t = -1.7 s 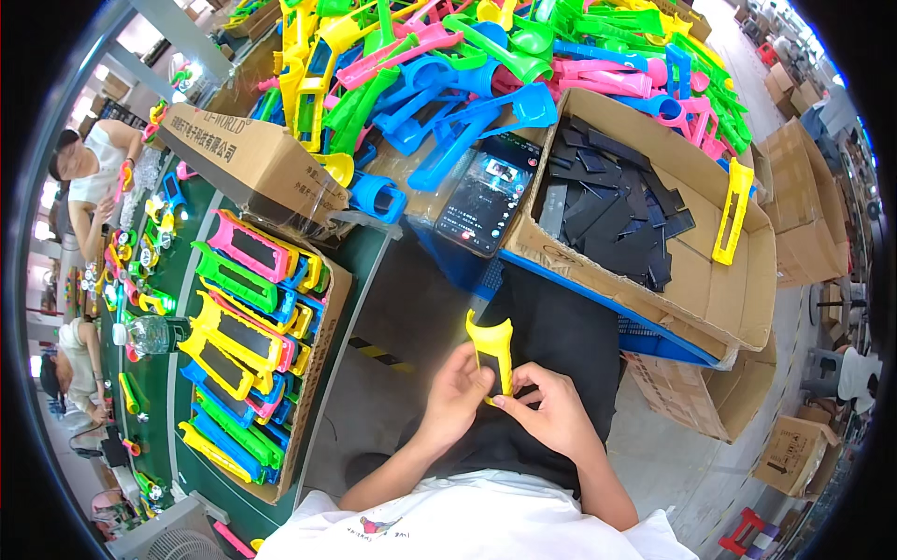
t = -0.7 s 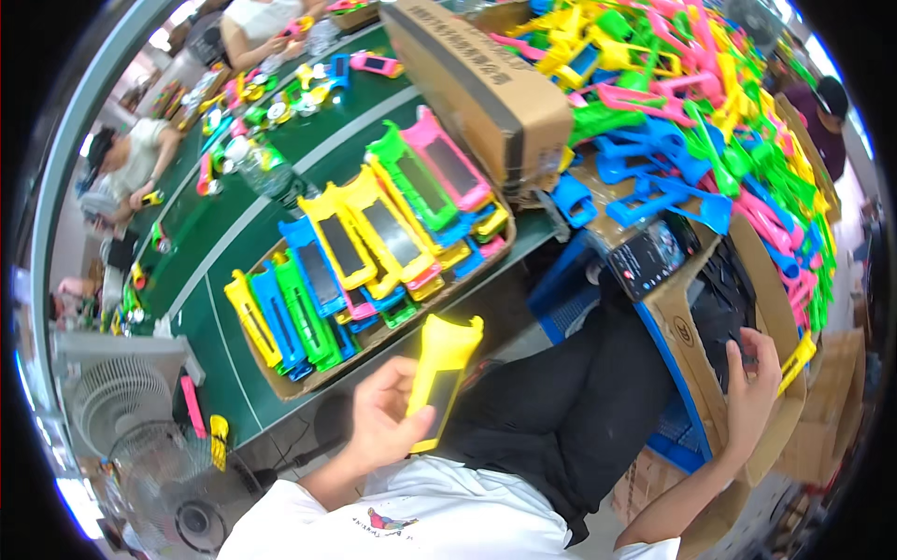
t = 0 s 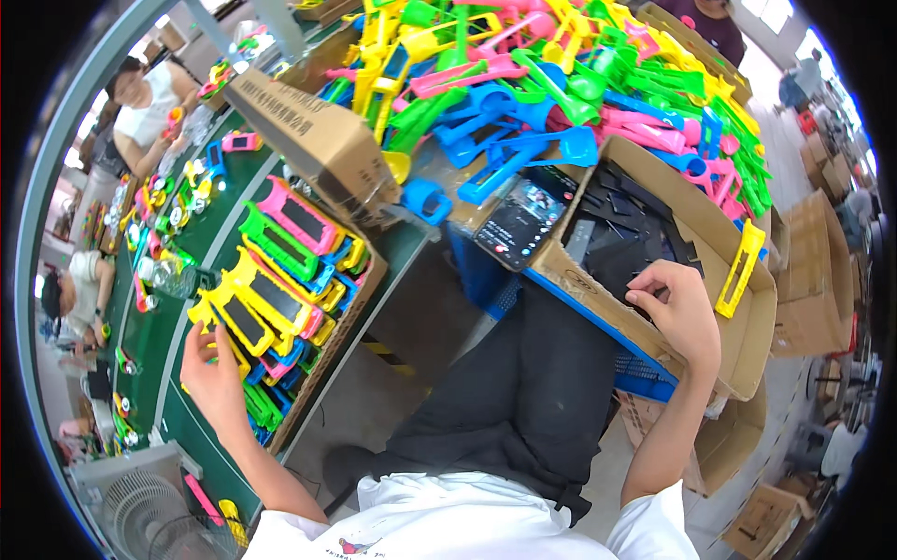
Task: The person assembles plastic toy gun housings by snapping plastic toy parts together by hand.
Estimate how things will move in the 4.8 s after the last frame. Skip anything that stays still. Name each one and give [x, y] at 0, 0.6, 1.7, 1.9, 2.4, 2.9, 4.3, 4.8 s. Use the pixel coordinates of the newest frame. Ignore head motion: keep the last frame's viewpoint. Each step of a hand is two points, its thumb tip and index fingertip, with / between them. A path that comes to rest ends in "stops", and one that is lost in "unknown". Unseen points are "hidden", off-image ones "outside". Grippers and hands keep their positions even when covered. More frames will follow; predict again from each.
yellow plastic housing: [740, 269] [740, 269] [544, 381] [531, 369] [525, 358] [523, 367] [525, 375] [528, 372]
black rectangular panel: hidden [737, 340] [562, 410] [537, 392] [526, 380] [517, 381] stops
left hand: [219, 330]/[205, 323] [707, 286]/[699, 271] [539, 397]/[556, 376] [523, 388]/[532, 355] [519, 374]/[524, 343] [513, 377]/[519, 347] [518, 379]/[528, 365] [517, 380]/[523, 363]
right hand: [634, 297]/[638, 289] [746, 342]/[739, 332] [570, 417]/[578, 398] [541, 398]/[560, 370] [530, 382]/[534, 371] [515, 388]/[537, 353] [513, 380]/[540, 364] [527, 376]/[543, 360]

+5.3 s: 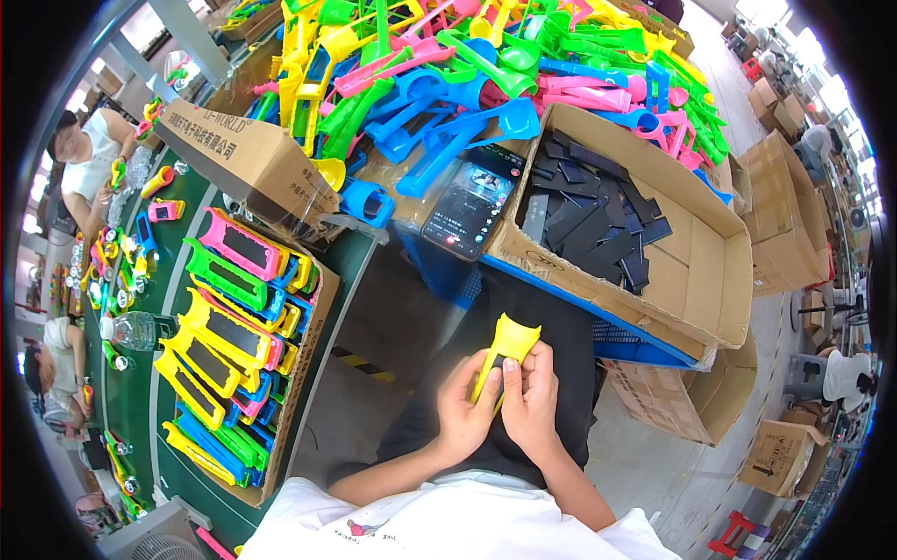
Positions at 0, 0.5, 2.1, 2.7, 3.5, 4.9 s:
yellow plastic housing: [505, 360] [496, 360] [478, 358] [483, 354] [484, 353] [494, 357]
black rectangular panel: [498, 375] hidden hidden [517, 364] [484, 368] [487, 376]
left hand: [495, 373]/[492, 351] [478, 358]/[490, 337] [470, 353]/[485, 343] [475, 349]/[484, 345] [477, 361]/[483, 339] [482, 363]/[487, 348]
right hand: [507, 362]/[518, 346] [501, 371]/[495, 349] [490, 369]/[479, 360] [532, 353]/[526, 350] [500, 361]/[514, 334] [499, 363]/[509, 345]

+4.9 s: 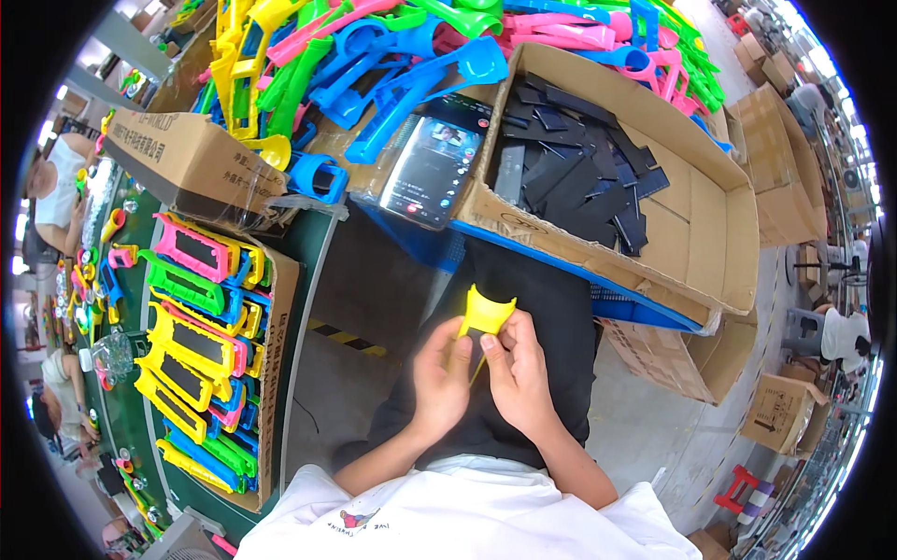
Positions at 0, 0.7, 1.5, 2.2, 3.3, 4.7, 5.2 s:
yellow plastic housing: [479, 332] [489, 316] [431, 327] [404, 326] [213, 434] [174, 437] [174, 437]
black rectangular panel: [474, 353] [483, 338] [443, 339] [422, 342] [204, 441] hidden hidden
blue plastic housing: [643, 28] [643, 28] [643, 28] [643, 28] hidden [638, 48] [603, 121]
black rectangular panel: hidden hidden hidden hidden hidden [666, 182] [635, 194]
left hand: [467, 339]/[472, 321] [485, 352]/[477, 308] [444, 338]/[443, 298] [406, 326]/[410, 304] [191, 433]/[181, 430] [627, 72]/[639, 34] [613, 91]/[582, 107]
right hand: [485, 339]/[495, 318] [498, 328]/[502, 310] [459, 366]/[450, 363] [448, 367]/[445, 345] [640, 153]/[631, 150] [667, 178]/[666, 169] [644, 189]/[641, 179]

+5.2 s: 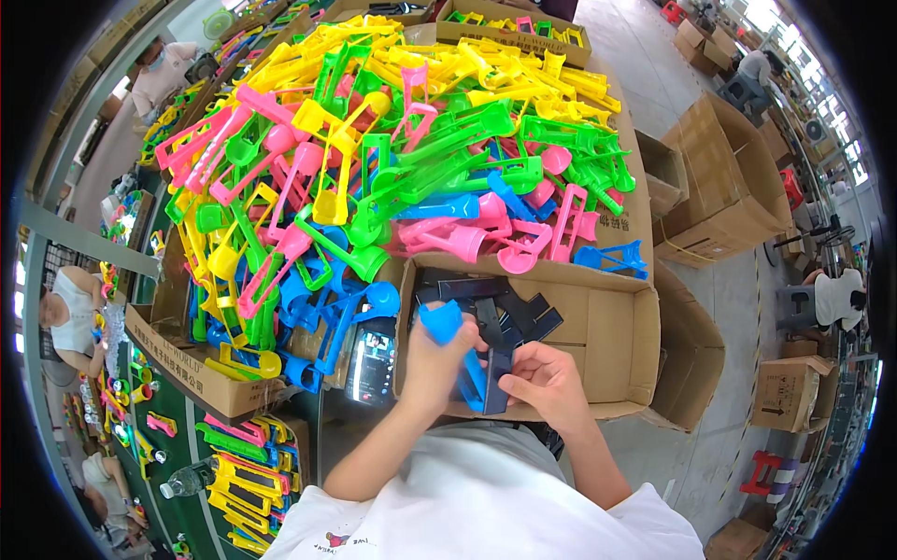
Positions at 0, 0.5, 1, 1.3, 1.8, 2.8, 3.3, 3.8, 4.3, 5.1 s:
blue plastic housing: [457, 353] [482, 360] [482, 368] [491, 376] [454, 360] [231, 555] [236, 550] stops
black rectangular panel: [498, 379] [490, 378] [477, 385] [477, 398] [455, 377] [243, 556] hidden hidden hidden hidden
blue plastic housing: [350, 322] [350, 322] [350, 322] [350, 322] [350, 322] [350, 322] [350, 322] [356, 298] [336, 274] [356, 226]
blue plastic housing: hidden hidden hidden hidden hidden hidden hidden hidden [362, 298] [347, 262]
black rectangular panel: hidden hidden hidden hidden hidden hidden [518, 327] [524, 367] [476, 357] [457, 350]
left hand: [468, 317]/[461, 306] [479, 361]/[488, 336] [471, 368]/[480, 346] [474, 370]/[487, 360] [460, 375]/[450, 347] [248, 549]/[245, 554] [230, 483]/[224, 477] [375, 317]/[370, 304] [324, 287]/[324, 272] [333, 185]/[359, 183]
right hand: [504, 376]/[506, 362] [489, 381]/[494, 375] [477, 396]/[492, 347] [470, 378]/[492, 360] [469, 406]/[476, 390] [509, 322]/[522, 313] [520, 338]/[525, 341] [515, 386]/[508, 361] [477, 366]/[483, 353] [460, 360]/[460, 349]

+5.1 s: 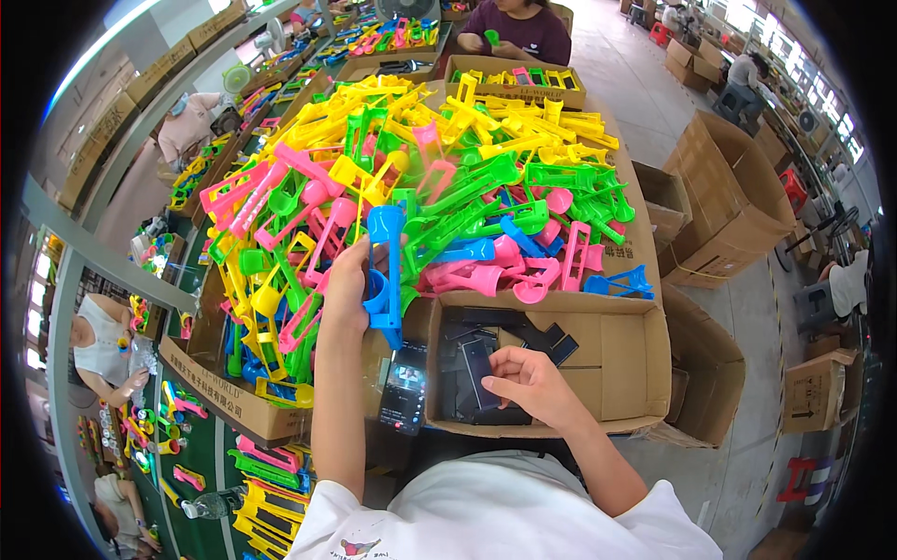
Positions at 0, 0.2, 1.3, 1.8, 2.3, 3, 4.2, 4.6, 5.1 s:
blue plastic housing: [387, 269] [376, 244] [386, 309] [366, 374] [313, 362] [343, 438] [374, 415] [374, 420] [362, 432]
blue plastic housing: [380, 301] [379, 290] [429, 343] [438, 394] [412, 357] [348, 319] [360, 336] stops
black rectangular panel: [481, 374] [486, 369] [433, 372] hidden hidden [345, 367] [388, 431] [385, 436] [375, 445]
left hand: [366, 233]/[387, 231] [351, 216]/[373, 210] [378, 287]/[408, 259] [350, 353]/[388, 320] [286, 346]/[299, 313] [320, 441]/[315, 419] [380, 431]/[370, 405] [369, 428]/[373, 410] [351, 439]/[357, 419]
right hand: [484, 383]/[484, 373] [489, 380]/[488, 368] [450, 391]/[448, 376] [466, 422]/[461, 408] [446, 397]/[446, 379] [349, 374]/[355, 359] [395, 442]/[400, 435] [396, 447]/[398, 439] [378, 454]/[385, 446]

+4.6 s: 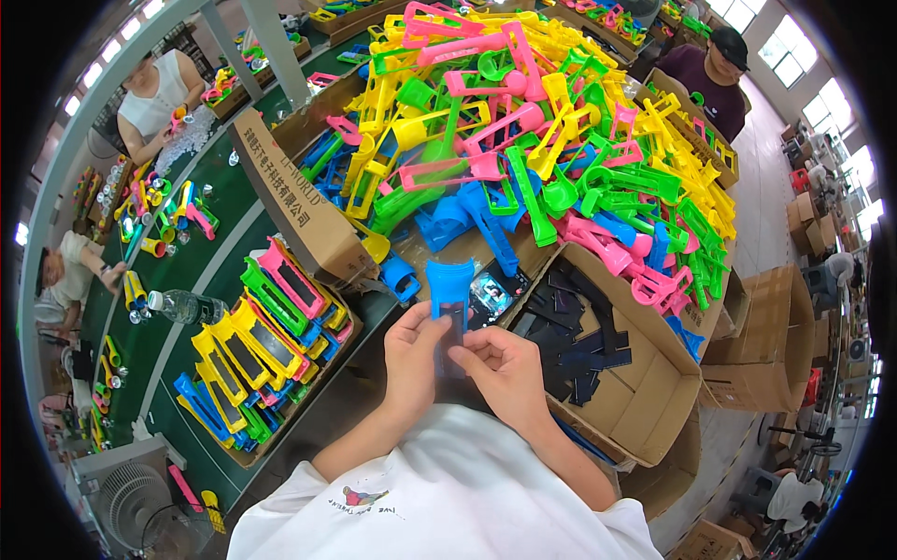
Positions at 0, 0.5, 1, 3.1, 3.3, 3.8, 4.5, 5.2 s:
blue plastic housing: [450, 314] [426, 319] [425, 324] [324, 368] [310, 380] [193, 402] [212, 400] hidden
black rectangular panel: [450, 336] [433, 339] [426, 336] [335, 377] [318, 385] [201, 409] hidden hidden
left hand: [442, 318]/[453, 303] [414, 318]/[425, 303] [422, 332]/[424, 305] [335, 374]/[335, 345] [316, 381]/[315, 356] [199, 403]/[191, 397] [312, 333]/[301, 315] [663, 279]/[654, 267]
right hand: [455, 352]/[460, 346] [435, 349]/[443, 345] [433, 343]/[449, 315] [358, 403]/[357, 410] [345, 403]/[347, 410] [566, 345]/[564, 328] [586, 349]/[592, 344] [625, 381]/[627, 379]

